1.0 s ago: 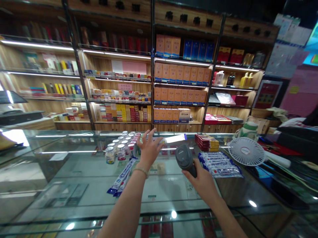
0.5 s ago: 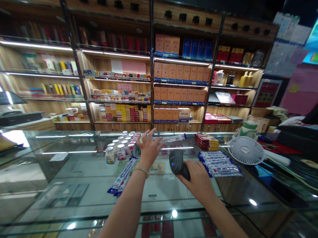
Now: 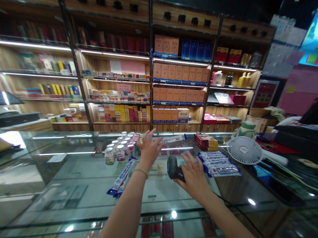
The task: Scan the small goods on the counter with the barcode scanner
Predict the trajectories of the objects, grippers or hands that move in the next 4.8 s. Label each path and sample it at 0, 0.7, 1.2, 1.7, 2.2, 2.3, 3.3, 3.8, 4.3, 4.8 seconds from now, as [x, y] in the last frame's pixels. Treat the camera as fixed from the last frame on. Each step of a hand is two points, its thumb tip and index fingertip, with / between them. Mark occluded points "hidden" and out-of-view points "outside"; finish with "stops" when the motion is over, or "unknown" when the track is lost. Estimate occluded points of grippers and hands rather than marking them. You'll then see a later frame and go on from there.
black handheld barcode scanner: [178, 173] [186, 174] stops
long blue-and-white snack packet: [171, 139] [173, 140] [176, 143] [180, 144] [181, 143] [181, 143] [202, 141] [222, 152] [220, 154] [220, 156]
left hand: [163, 144]/[162, 139] [164, 145]/[164, 140] [166, 147]/[167, 142] [171, 147]/[170, 147] [171, 147]/[169, 145] [169, 146]/[168, 145] [185, 145]/[183, 148] [206, 155]/[203, 157] [206, 157]/[202, 157] [206, 157]/[203, 151]
right hand: [173, 179]/[179, 169] [187, 150]/[187, 141] [187, 145]/[186, 140] [189, 145]/[188, 144] [192, 144]/[191, 144] [193, 143]/[192, 143] [212, 137]/[211, 137] [235, 151]/[235, 151] [233, 155]/[233, 156] [232, 155]/[232, 152]

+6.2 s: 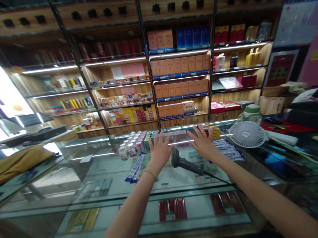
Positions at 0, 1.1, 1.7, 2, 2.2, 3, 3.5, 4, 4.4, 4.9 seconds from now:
long blue-and-white snack packet: [134, 169] [134, 169] [136, 170] [138, 167] [139, 163] [167, 142] [177, 138] [177, 141] [179, 142] [179, 139]
left hand: [173, 145]/[170, 137] [131, 169]/[127, 165] [134, 176]/[130, 178] [132, 176]/[129, 177] [131, 171]/[129, 172] [158, 147]/[157, 147] [168, 141]/[167, 141] [169, 144]/[168, 143] [172, 145]/[170, 144] [171, 140]/[171, 142]
right hand: [190, 141]/[188, 132] [144, 157]/[141, 149] [144, 160]/[142, 159] [146, 157]/[144, 156] [149, 153]/[148, 154] [179, 137]/[179, 137] [188, 135]/[189, 134] [186, 141]/[185, 136] [185, 141]/[185, 138] [186, 138]/[186, 138]

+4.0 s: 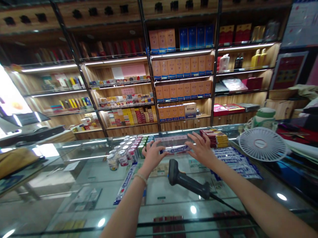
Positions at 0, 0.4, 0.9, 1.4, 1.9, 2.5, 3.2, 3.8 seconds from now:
black handheld barcode scanner: [186, 180] [186, 180] [186, 180] [186, 180] [186, 180] [186, 180] [186, 180] [186, 168]
long blue-and-white snack packet: [176, 149] [179, 152] [179, 148] [178, 147] [177, 147] [174, 145] [170, 147] [166, 144]
left hand: [168, 153]/[166, 151] [170, 154]/[169, 153] [169, 149]/[169, 151] [171, 152]/[171, 145] [169, 151]/[168, 146] [164, 150]/[165, 146] [163, 151]/[163, 146] [160, 149]/[159, 144]
right hand: [187, 150]/[186, 144] [186, 150]/[186, 146] [187, 147]/[188, 147] [186, 148]/[187, 150] [188, 145]/[188, 147] [186, 143]/[187, 142] [174, 187]/[181, 168] [185, 176]/[187, 163]

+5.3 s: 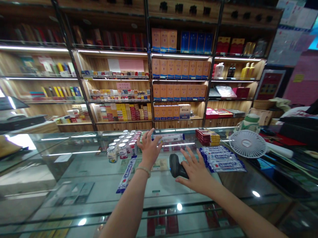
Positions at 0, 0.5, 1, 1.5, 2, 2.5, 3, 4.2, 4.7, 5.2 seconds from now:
long blue-and-white snack packet: [170, 138] [171, 138] [176, 141] [179, 142] [182, 140] [198, 136] [228, 147] [237, 165] [238, 173] [238, 173]
left hand: [162, 144]/[161, 138] [162, 143]/[162, 139] [166, 145]/[166, 142] [169, 146]/[167, 144] [168, 142]/[165, 144] [179, 139]/[177, 141] [206, 149]/[204, 153] [215, 166]/[210, 157] [217, 166]/[213, 148] [209, 155]/[202, 139]
right hand: [176, 179]/[182, 167] [183, 154]/[182, 142] [186, 143]/[185, 140] [189, 140]/[189, 141] [193, 138]/[193, 139] [208, 133]/[208, 134] [236, 143]/[236, 144] [246, 162]/[247, 160] [238, 162]/[239, 149] [224, 155]/[223, 142]

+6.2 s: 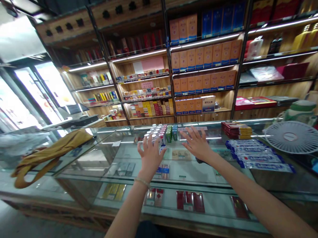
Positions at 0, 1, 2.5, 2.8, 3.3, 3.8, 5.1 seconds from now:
long blue-and-white snack packet: hidden [162, 157] [193, 135] [200, 133] [201, 133] [203, 135] [203, 133]
left hand: [164, 149]/[159, 139] [155, 166]/[154, 163] [185, 139]/[182, 139] [191, 134]/[189, 134] [192, 135]/[191, 135] [196, 137]/[194, 136] [196, 137]/[198, 131]
right hand: [183, 143]/[181, 132] [169, 153]/[166, 145] [206, 132]/[206, 134] [212, 131]/[213, 132] [213, 133]/[213, 132] [211, 135]/[210, 131] [210, 135]/[211, 136]

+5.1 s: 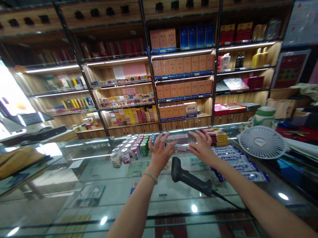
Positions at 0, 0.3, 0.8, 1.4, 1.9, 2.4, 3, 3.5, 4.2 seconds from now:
black handheld barcode scanner: [189, 178] [189, 178] [189, 178] [182, 169] [188, 163] [183, 167] [181, 176] [188, 178] [188, 178]
long blue-and-white snack packet: [181, 146] [179, 141] [177, 144] [174, 142] [172, 140] [172, 139] [173, 141] [174, 142] [179, 144]
left hand: [173, 151]/[175, 144] [171, 150]/[172, 144] [168, 148]/[169, 143] [166, 148]/[167, 142] [164, 146]/[164, 141] [165, 146]/[165, 141] [166, 147]/[166, 141] [166, 147]/[166, 142] [171, 147]/[171, 146]
right hand: [188, 148]/[189, 148] [186, 146]/[186, 136] [177, 183]/[183, 164] [180, 177]/[184, 167] [183, 171]/[187, 166] [182, 175]/[187, 169] [178, 183]/[183, 170] [183, 152]/[183, 139] [189, 143]/[189, 141]

